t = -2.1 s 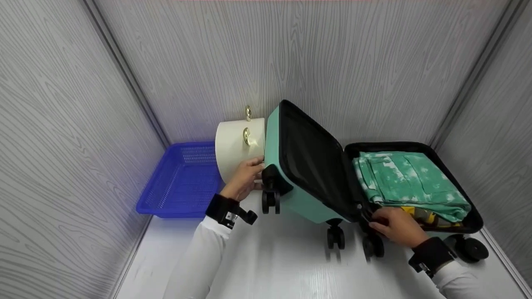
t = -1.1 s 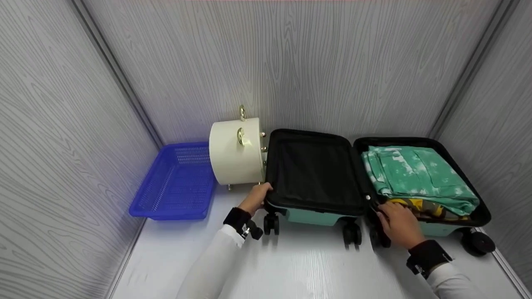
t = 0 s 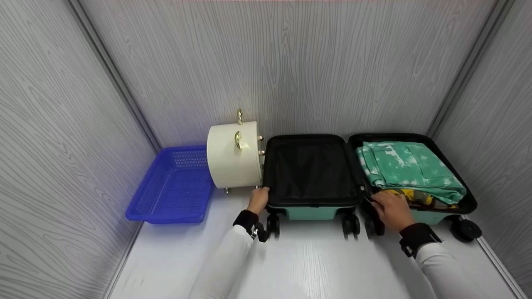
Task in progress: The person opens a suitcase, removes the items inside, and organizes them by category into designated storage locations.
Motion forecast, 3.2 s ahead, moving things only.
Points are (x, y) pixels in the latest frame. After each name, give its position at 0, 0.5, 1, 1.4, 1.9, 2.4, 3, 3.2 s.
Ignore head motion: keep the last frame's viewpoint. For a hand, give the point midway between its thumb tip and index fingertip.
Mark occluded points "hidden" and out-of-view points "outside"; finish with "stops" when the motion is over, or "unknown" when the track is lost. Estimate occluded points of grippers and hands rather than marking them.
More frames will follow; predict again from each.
blue plastic basket: (175, 185) (175, 185) (175, 185) (175, 185) (172, 181) (168, 173) (168, 122) hidden
left hand: (266, 186) (267, 187) (226, 187) (204, 188) (199, 195) (186, 189) (183, 168) unknown

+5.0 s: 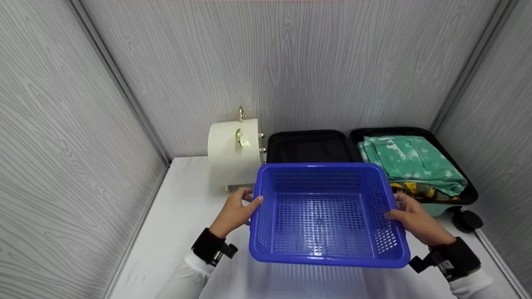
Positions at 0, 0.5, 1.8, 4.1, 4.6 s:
blue plastic basket: (326, 216) (328, 228) (316, 257) stops
left hand: (256, 190) (259, 196) (255, 220) (254, 210) (252, 211)
right hand: (381, 202) (382, 215) (364, 244) unknown

